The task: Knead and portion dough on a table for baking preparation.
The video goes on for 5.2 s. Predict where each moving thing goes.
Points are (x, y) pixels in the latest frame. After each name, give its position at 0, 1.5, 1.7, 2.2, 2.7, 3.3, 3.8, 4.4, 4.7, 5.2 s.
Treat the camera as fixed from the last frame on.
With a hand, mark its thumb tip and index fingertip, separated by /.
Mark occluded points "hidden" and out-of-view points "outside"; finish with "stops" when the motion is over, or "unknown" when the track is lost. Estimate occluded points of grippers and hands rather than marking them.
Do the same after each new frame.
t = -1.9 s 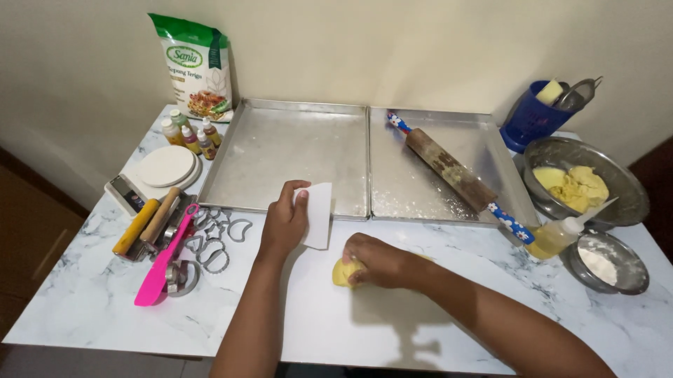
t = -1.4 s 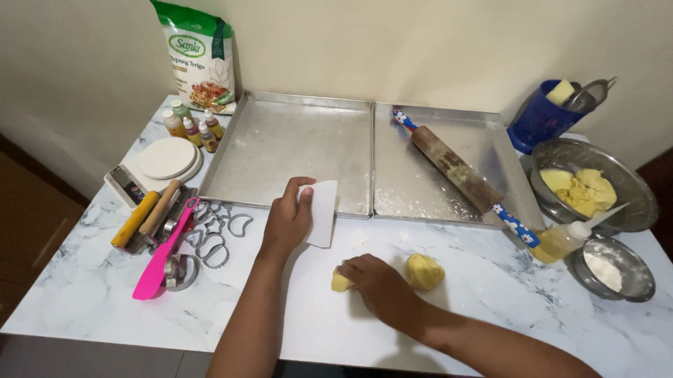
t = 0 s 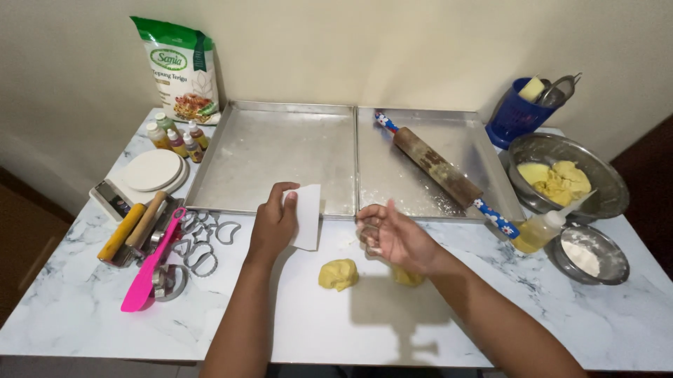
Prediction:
white plastic dough scraper: (305, 216) (350, 260) (351, 262) (351, 259) (348, 252) (352, 256) (351, 256) (347, 252) (347, 253) (350, 256)
left hand: (292, 193)/(297, 189) (361, 244)/(354, 231) (362, 245)/(356, 232) (362, 242)/(356, 230) (356, 235)/(349, 225) (361, 243)/(355, 229) (360, 244)/(354, 229) (355, 237)/(348, 224) (354, 238)/(349, 224) (358, 245)/(354, 231)
right hand: (390, 200)/(361, 219) (435, 228)/(390, 200) (435, 227)/(390, 198) (439, 211)/(387, 198) (434, 207)/(384, 199) (434, 214)/(383, 201) (434, 214)/(384, 201) (426, 216)/(371, 211) (430, 219)/(376, 209) (428, 221)/(375, 209)

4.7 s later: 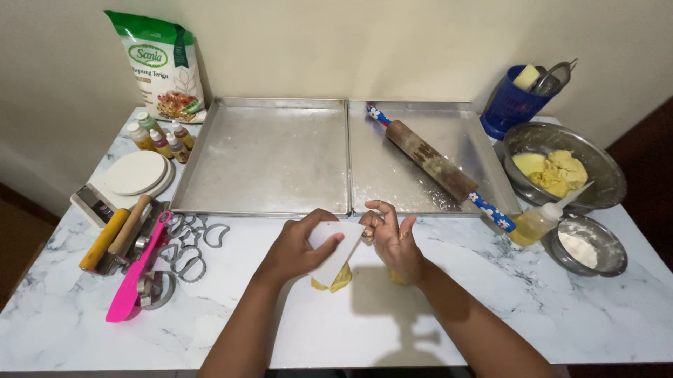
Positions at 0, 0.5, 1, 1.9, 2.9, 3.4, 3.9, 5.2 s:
white plastic dough scraper: (334, 253) (337, 256) (338, 257) (330, 254) (332, 259) (331, 258) (324, 256) (293, 223)
yellow dough ball: (336, 278) (336, 278) (336, 278) (336, 278) (336, 278) (336, 278) (336, 278) (320, 289)
left hand: (341, 238)/(335, 223) (344, 244)/(341, 230) (346, 245)/(341, 231) (339, 240)/(337, 221) (340, 251)/(340, 231) (340, 252)/(340, 233) (332, 245)/(328, 229) (293, 207)/(285, 196)
right hand: (417, 216)/(363, 206) (415, 217)/(362, 206) (415, 218)/(362, 207) (409, 229)/(365, 194) (403, 243)/(362, 197) (410, 230)/(364, 195) (358, 242)/(353, 235) (335, 302)/(310, 279)

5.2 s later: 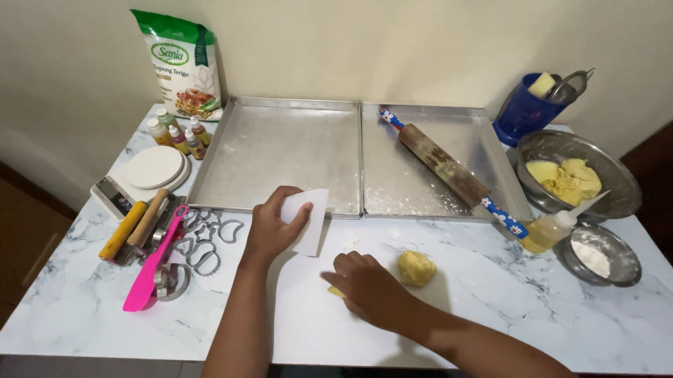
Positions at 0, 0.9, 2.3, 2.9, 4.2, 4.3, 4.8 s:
yellow dough ball: (338, 288) (355, 235) (368, 267) (372, 263) (367, 264) (366, 260) (363, 254)
right hand: (347, 302)/(323, 278) (357, 239)/(346, 223) (369, 279)/(364, 259) (371, 278)/(361, 259) (371, 277)/(363, 249) (369, 271)/(360, 245) (357, 263)/(350, 242)

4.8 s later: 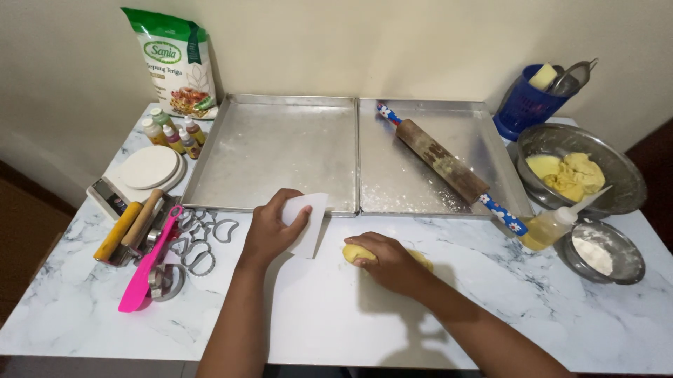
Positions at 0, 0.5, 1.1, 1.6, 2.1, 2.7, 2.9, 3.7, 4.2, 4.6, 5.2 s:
yellow dough ball: (359, 253) (361, 241) (374, 225) (373, 232) (378, 230) (374, 233) (375, 236) (370, 241) (363, 263) stops
right hand: (353, 262)/(347, 241) (377, 225)/(351, 221) (401, 206)/(360, 218) (395, 214)/(360, 221) (404, 204)/(367, 214) (395, 212)/(364, 215) (390, 216)/(365, 217) (366, 256)/(355, 234) (391, 256)/(369, 217) (383, 262)/(344, 234) (374, 247)/(346, 226)

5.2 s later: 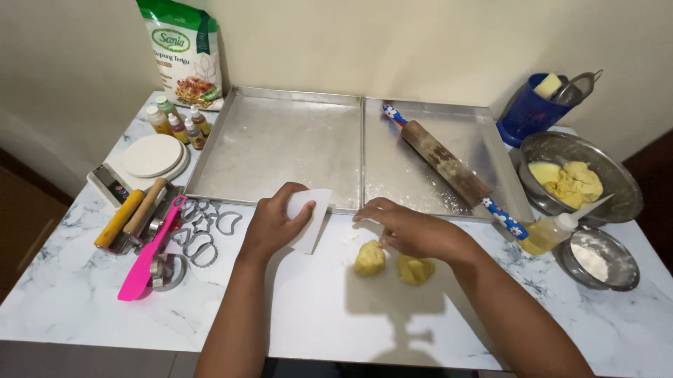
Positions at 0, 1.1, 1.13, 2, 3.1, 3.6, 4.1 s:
white plastic dough scraper: (309, 219) (310, 221) (310, 221) (311, 221) (311, 220) (310, 220) (317, 209)
yellow dough ball: (369, 259) (369, 259) (369, 259) (369, 263) (429, 220) (443, 234) (460, 249)
right hand: (382, 244)/(354, 222) (390, 262)/(361, 238) (388, 267)/(356, 240) (365, 275)/(359, 251) (413, 227)/(414, 212) (437, 238)/(444, 218) (406, 287)/(400, 249)

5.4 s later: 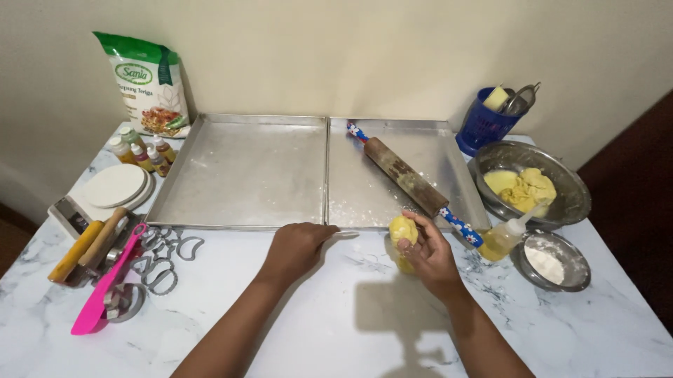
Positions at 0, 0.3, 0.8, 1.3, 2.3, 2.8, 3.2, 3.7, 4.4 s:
white plastic dough scraper: (336, 234) (345, 244) (378, 231) (373, 257) (395, 306) (361, 281) (371, 280) (376, 273) (329, 248)
yellow dough ball: (404, 231) (403, 231) (412, 226) (418, 225) (430, 217) (427, 218) (426, 219) (426, 220) (419, 224)
left hand: (328, 238)/(337, 231) (341, 243)/(346, 241) (364, 236)/(377, 231) (353, 252)/(370, 253) (400, 341)/(413, 316) (367, 303)/(377, 275) (379, 296)/(381, 274) (384, 292)/(385, 265) (321, 253)/(324, 242)
right hand: (401, 241)/(404, 215) (401, 241)/(403, 215) (411, 235)/(413, 210) (417, 234)/(420, 208) (430, 221)/(434, 199) (426, 221)/(430, 202) (427, 222)/(431, 202) (426, 224)/(429, 204) (419, 228)/(421, 207)

